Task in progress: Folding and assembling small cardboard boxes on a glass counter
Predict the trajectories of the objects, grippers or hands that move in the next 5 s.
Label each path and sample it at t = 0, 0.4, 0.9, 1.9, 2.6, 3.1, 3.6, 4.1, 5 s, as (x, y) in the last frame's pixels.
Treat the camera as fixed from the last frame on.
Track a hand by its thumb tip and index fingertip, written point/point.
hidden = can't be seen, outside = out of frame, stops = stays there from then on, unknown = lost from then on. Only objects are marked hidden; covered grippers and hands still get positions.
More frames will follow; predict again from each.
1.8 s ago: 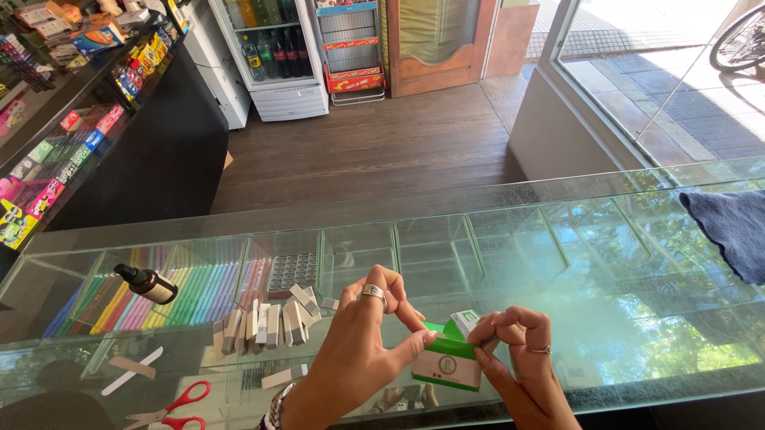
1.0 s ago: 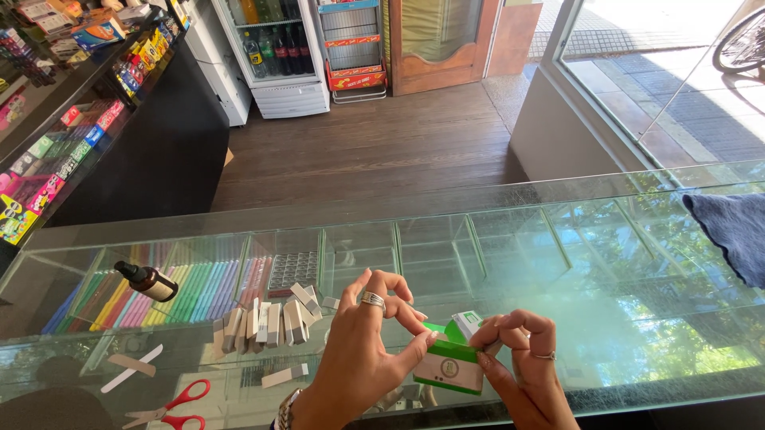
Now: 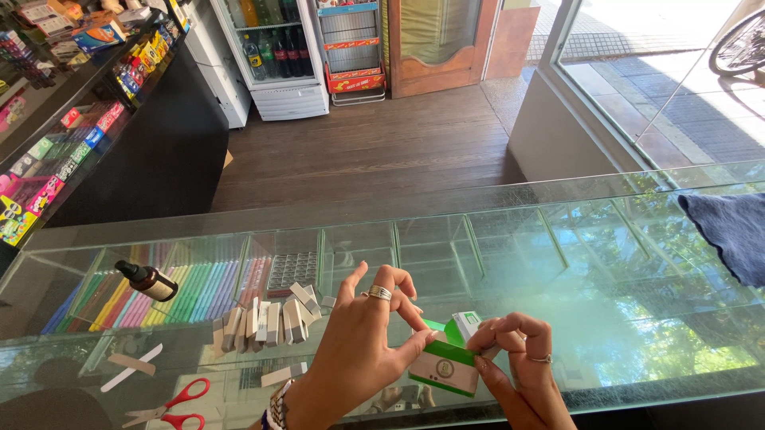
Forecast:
green and white cardboard box: (447, 358) (445, 355) (449, 340) (435, 337) (436, 333) (442, 348) (440, 347) (446, 349) (444, 364)
left hand: (433, 332)/(419, 327) (408, 305)/(399, 299) (451, 363)/(432, 346) (419, 351)/(411, 310) (437, 336)/(442, 254) (444, 342)/(488, 294) (444, 322)/(438, 301) (422, 327)/(434, 291) (436, 347)/(425, 330)
right hand: (483, 358)/(497, 332) (485, 357)/(496, 327) (467, 371)/(478, 343) (457, 396)/(453, 352) (465, 381)/(488, 334) (461, 390)/(502, 357) (476, 372)/(493, 352) (468, 338)/(489, 349) (467, 327)/(465, 336)

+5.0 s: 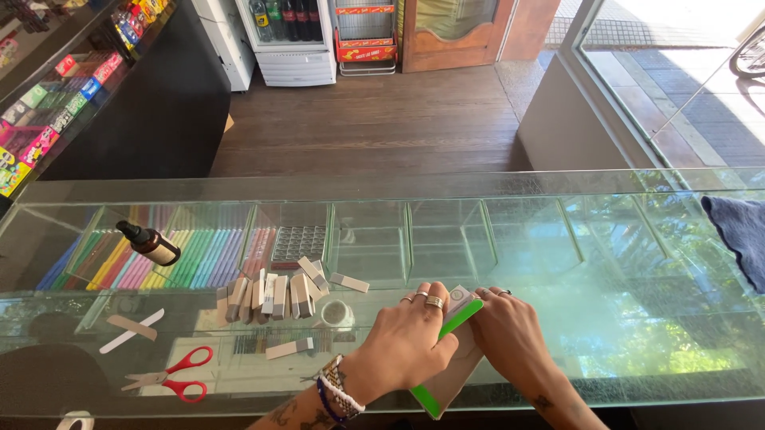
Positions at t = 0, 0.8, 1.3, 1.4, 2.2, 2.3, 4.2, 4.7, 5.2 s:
green and white cardboard box: (454, 349) (447, 341) (445, 339) (441, 337) (443, 323) (443, 322) (425, 291) hidden hidden
red-handled scissors: (171, 376) (171, 376) (171, 376) (171, 376) (171, 376) (171, 376) (171, 376) (184, 378) (222, 366)
roll of clear tape: (74, 422) (74, 422) (74, 422) (74, 422) (74, 422) (74, 422) (74, 422) outside hidden
left hand: (450, 332)/(439, 314) (442, 331)/(426, 308) (441, 343)/(430, 308) (435, 348)/(425, 293) (405, 320)/(399, 290) (406, 318)/(397, 296) outside outside outside
right hand: (478, 313)/(475, 322) (468, 310)/(493, 332) (482, 319)/(498, 335) (479, 320)/(500, 340) (455, 317)/(476, 314) (455, 317)/(475, 313) (343, 395)/(337, 394) (200, 385)/(194, 361) (250, 373)/(226, 350)

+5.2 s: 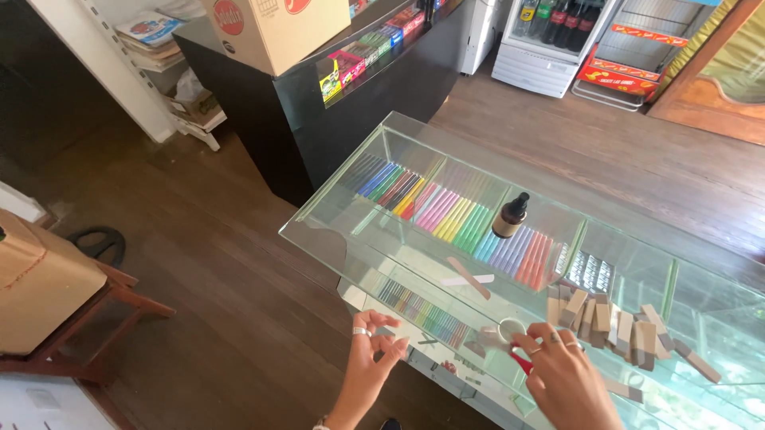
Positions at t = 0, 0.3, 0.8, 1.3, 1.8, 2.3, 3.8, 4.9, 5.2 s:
red-handled scissors: (512, 350) (504, 335) (442, 386) (437, 387) (439, 375) (420, 365) (494, 345) (481, 332) (481, 332)
roll of clear tape: hidden hidden hidden (380, 360) (383, 366) (381, 369) (399, 335) hidden hidden
left hand: (404, 342)/(387, 328) (390, 347)/(386, 330) (388, 347)/(385, 335) (385, 348)/(388, 335) (387, 346)/(386, 335) (393, 347)/(402, 339) (415, 313)/(424, 310) outside outside
right hand: (536, 373)/(516, 337) (515, 361)/(507, 325) (436, 413)/(440, 388) (435, 411)/(436, 398) (435, 395)/(441, 393) (420, 381)/(423, 384) (501, 361)/(497, 341) outside outside

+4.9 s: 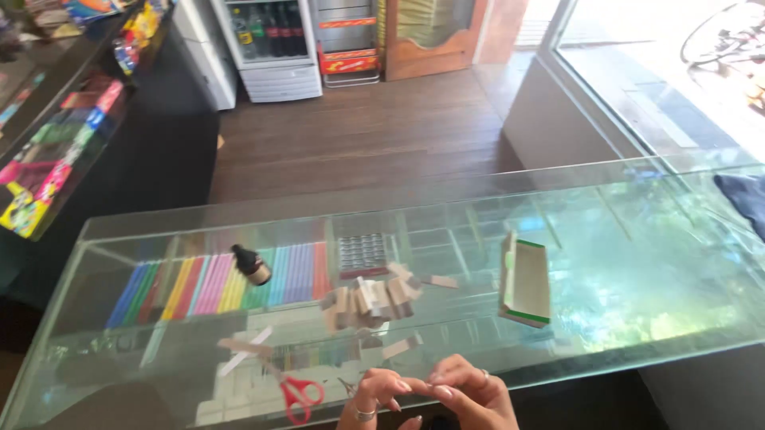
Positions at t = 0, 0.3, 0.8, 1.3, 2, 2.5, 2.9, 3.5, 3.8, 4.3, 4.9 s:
green and white cardboard box: (526, 279) (526, 279) (526, 272) (528, 274) (530, 274) (524, 272) (525, 267) (550, 268) (565, 269) stops
small piece of clear tape: hidden hidden (547, 282) (558, 283) (558, 281) (557, 281) hidden hidden hidden hidden (576, 289)
left hand: (416, 415)/(402, 393) (500, 373)/(494, 336) (516, 308)/(525, 289) (507, 287)/(493, 235) (516, 298)/(538, 284) (537, 304)/(541, 306) (544, 318)/(551, 287) (519, 292)/(553, 264) (553, 274)/(557, 233) (593, 272)/(578, 275) (580, 280)/(571, 281)
right hand: (438, 392)/(435, 390) (559, 359)/(554, 368) (543, 323)/(555, 282) (544, 321)/(567, 280) (556, 321)/(568, 279) (555, 318)/(565, 285) (581, 315)/(579, 291) (590, 310)/(584, 285) (597, 311)/(588, 287) (591, 303)/(584, 299) (585, 297)/(573, 285)

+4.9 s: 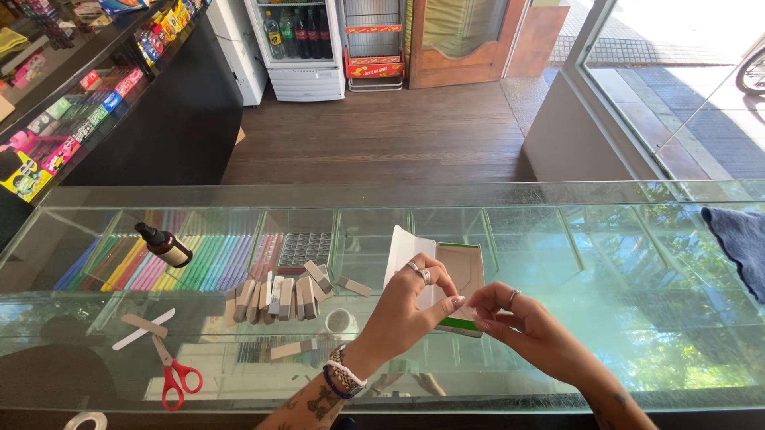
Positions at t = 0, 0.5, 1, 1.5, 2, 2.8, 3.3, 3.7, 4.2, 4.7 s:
left hand: (461, 300)/(454, 300) (437, 299)/(453, 312) (466, 313)/(454, 312) (461, 315)/(449, 315) (451, 313)/(448, 316) (449, 308)/(450, 309) (452, 307)/(450, 308) (452, 307)/(454, 299) (454, 308)/(452, 307) (449, 308)/(450, 299)
right hand: (479, 321)/(471, 307) (478, 307)/(477, 320) (475, 315)/(480, 331) (485, 307)/(475, 302) (480, 312)/(493, 315) (480, 312)/(472, 305) (473, 309)/(485, 317) (477, 306)/(487, 315) (476, 313)/(483, 321) (482, 307)/(476, 307)

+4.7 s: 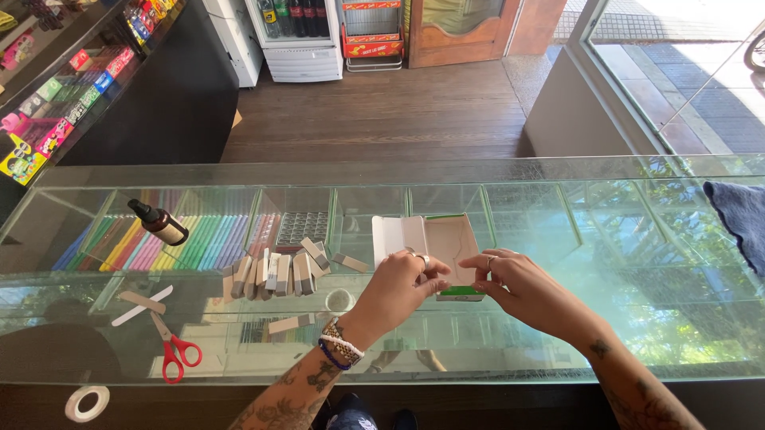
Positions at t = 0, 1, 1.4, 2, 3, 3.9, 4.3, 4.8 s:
left hand: (446, 284)/(447, 275) (450, 284)/(453, 286) (452, 284)/(453, 288) (449, 283)/(451, 284) (454, 285)/(455, 286) (452, 285)/(455, 288) stops
right hand: (479, 282)/(473, 283) (481, 282)/(473, 275) (482, 287)/(477, 283) (480, 280)/(480, 281) (487, 290)/(482, 283) stops

